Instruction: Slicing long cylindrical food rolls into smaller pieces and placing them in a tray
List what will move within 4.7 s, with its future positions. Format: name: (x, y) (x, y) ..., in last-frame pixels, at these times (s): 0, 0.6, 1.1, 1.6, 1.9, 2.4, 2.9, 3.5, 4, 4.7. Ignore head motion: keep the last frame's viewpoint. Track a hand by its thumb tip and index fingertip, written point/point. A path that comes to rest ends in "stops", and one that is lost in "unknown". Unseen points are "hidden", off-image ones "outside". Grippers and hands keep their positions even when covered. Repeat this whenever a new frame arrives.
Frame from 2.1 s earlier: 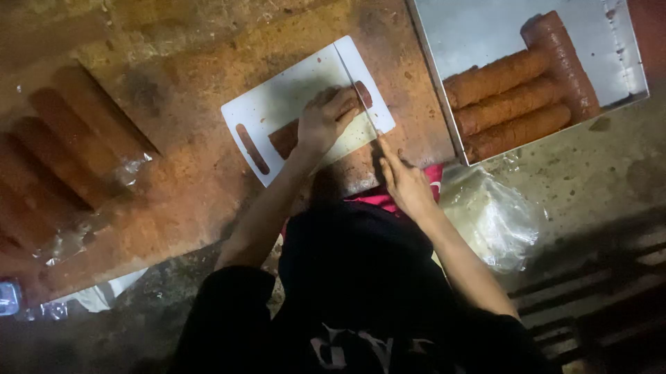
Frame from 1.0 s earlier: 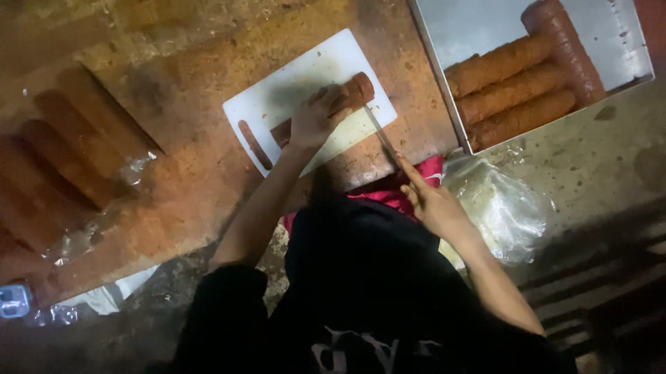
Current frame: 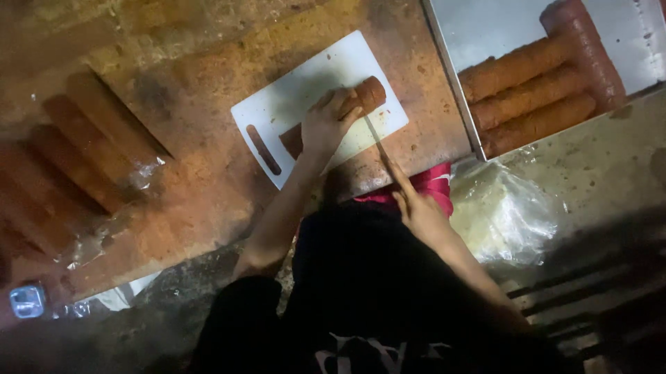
white-handled kitchen knife: (384, 155) (381, 161) (345, 100) (383, 167) (369, 162) (333, 106) (374, 169) (325, 112) (358, 170) (338, 154)
left hand: (360, 107)/(355, 94) (349, 118)/(346, 99) (351, 114)/(345, 99) (336, 125)/(330, 104) (342, 122)/(340, 103) (338, 116)/(339, 101) (330, 130)/(327, 109) (331, 126)/(325, 108) (333, 128)/(324, 108) (324, 136)/(320, 121)
right hand: (391, 197)/(385, 162) (397, 207)/(391, 175) (354, 145)/(352, 111) (400, 219)/(396, 185) (388, 213)/(381, 178) (350, 158)/(346, 127) (390, 221)/(383, 185) (343, 161)/(336, 129) (376, 218)/(370, 184) (355, 201)/(347, 165)

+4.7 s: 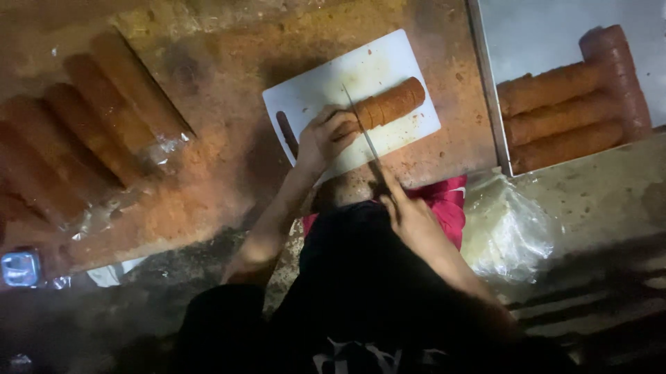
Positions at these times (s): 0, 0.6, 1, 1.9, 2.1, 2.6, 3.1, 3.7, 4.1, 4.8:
white-handled kitchen knife: (375, 155) (384, 179) (370, 164) (371, 180) (365, 170) (322, 113) (395, 152) (450, 78) stops
reddish-brown food roll: (368, 113) (368, 117) (367, 117) (363, 113) (363, 114) (360, 118) (366, 117) (387, 123) (626, 57) (655, 89)
left hand: (357, 135)/(355, 119) (359, 137)/(356, 116) (345, 139)/(343, 124) (342, 140)/(338, 126) (331, 141)/(327, 126) (327, 141)/(322, 125) (336, 146)/(321, 119) (364, 149)/(352, 110) (562, 63)/(598, 18) (659, 59)/outside
right hand: (385, 204)/(381, 167) (396, 228)/(393, 191) (390, 221)/(385, 190) (385, 225)/(381, 190) (383, 225)/(377, 190) (332, 160)/(326, 126) (399, 207)/(414, 170) (409, 123)/(409, 83) (633, 111)/outside outside

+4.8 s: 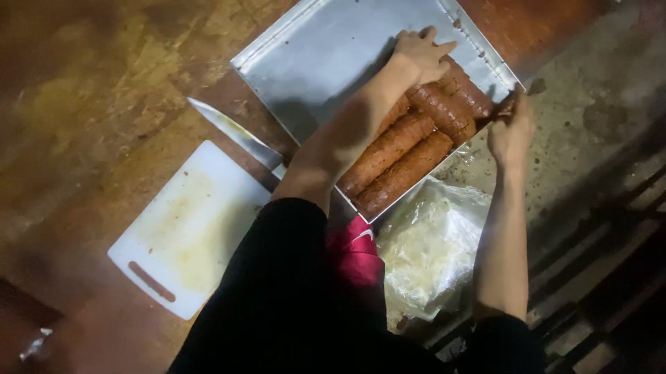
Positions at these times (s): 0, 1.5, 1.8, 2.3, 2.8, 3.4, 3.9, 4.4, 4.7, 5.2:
white-handled kitchen knife: (264, 156) (264, 156) (264, 156) (264, 156) (264, 156) (264, 156) (264, 156) (276, 168) (298, 192) (321, 209)
reddish-brown food roll: (461, 85) (452, 98) stops
reddish-brown food roll: hidden (223, 237) (223, 241) (243, 236) (216, 249) (213, 226) (229, 220) (225, 225) (226, 225) (207, 250)
clear plastic wrap: hidden (215, 274) (213, 258) (268, 262) (436, 168) (447, 242) hidden hidden hidden hidden
left hand: (448, 60)/(457, 41) (184, 295)/(169, 252) (188, 260)/(190, 237) (212, 240)/(227, 223) (211, 276)/(212, 240) (231, 245)/(206, 217) (253, 235)/(224, 210) (257, 211)/(233, 190) (260, 210)/(236, 192) (252, 220)/(223, 202)
right hand: (502, 121)/(515, 83) (183, 263)/(205, 233) (186, 281)/(200, 229) (250, 269)/(249, 244) (525, 234)/(512, 244) (450, 276)/(449, 272) (337, 231)/(333, 223) (304, 200)/(302, 173) (317, 240)/(313, 225) (335, 248)/(338, 248)

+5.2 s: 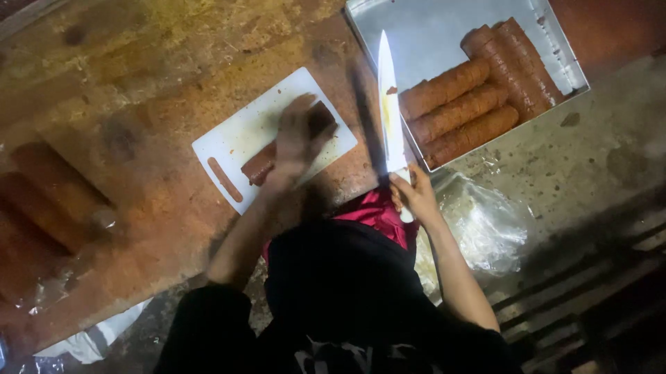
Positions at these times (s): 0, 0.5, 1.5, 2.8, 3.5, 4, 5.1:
white-handled kitchen knife: (393, 133) (400, 153) (387, 151) (371, 148) (338, 147) (311, 103) (329, 156)
left hand: (336, 126)/(316, 102) (365, 80)/(360, 58) (325, 134)/(315, 105) (325, 129)/(305, 101) (339, 136)/(326, 117) (323, 130)/(317, 117) (315, 139)/(311, 128)
right hand: (392, 176)/(395, 177) (397, 194)/(403, 195) (381, 195)/(396, 177) (378, 187)/(383, 162) (357, 194)/(356, 169) (326, 145)/(321, 119) (358, 207)/(351, 179)

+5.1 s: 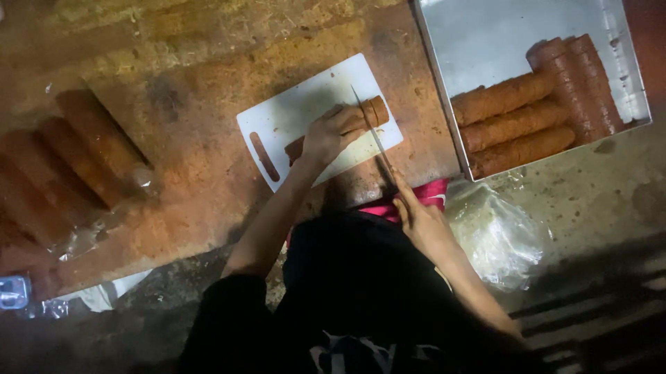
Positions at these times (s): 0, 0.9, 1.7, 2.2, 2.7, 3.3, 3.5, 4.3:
white-handled kitchen knife: (382, 152) (386, 170) (360, 145) (365, 168) (333, 107) (369, 174) (358, 170) (349, 175)
left hand: (361, 131)/(360, 119) (352, 138)/(348, 118) (351, 133)/(346, 114) (343, 139)/(342, 122) (342, 138)/(341, 122) (334, 147)/(330, 125) (335, 143)/(332, 127) (337, 142)/(329, 127)
right hand: (398, 207)/(395, 178) (397, 220)/(395, 188) (362, 188)/(363, 158) (378, 218)/(377, 189) (339, 149)/(337, 121) (381, 227)/(379, 192) (369, 218)/(366, 188) (360, 219)/(357, 187)

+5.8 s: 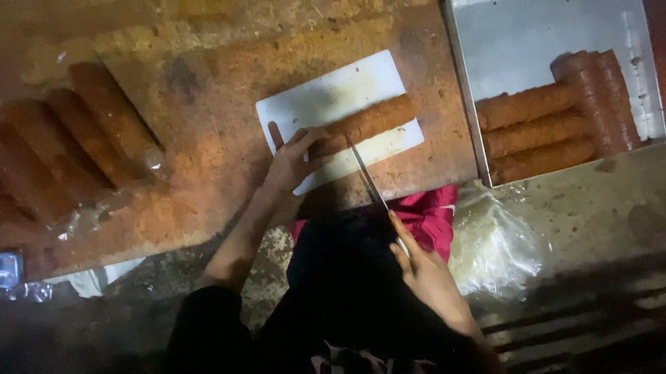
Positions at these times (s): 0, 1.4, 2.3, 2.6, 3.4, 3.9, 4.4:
white-handled kitchen knife: (375, 192) (345, 175) (365, 197) (442, 122) (430, 104) stops
reddish-brown food roll: (359, 127) (358, 126) (362, 124) (363, 123) (424, 105) outside (645, 95)
left hand: (329, 158)/(326, 135) (318, 162)/(320, 139) (313, 161)/(315, 143) (325, 161)/(320, 124) (407, 128)/(401, 89) (628, 57)/outside (642, 39)/(640, 31)
right hand: (393, 250)/(391, 213) (363, 227)/(356, 195) (388, 250)/(385, 213) (447, 172)/(455, 144) (453, 128)/(478, 94) outside (608, 186)/(630, 185)

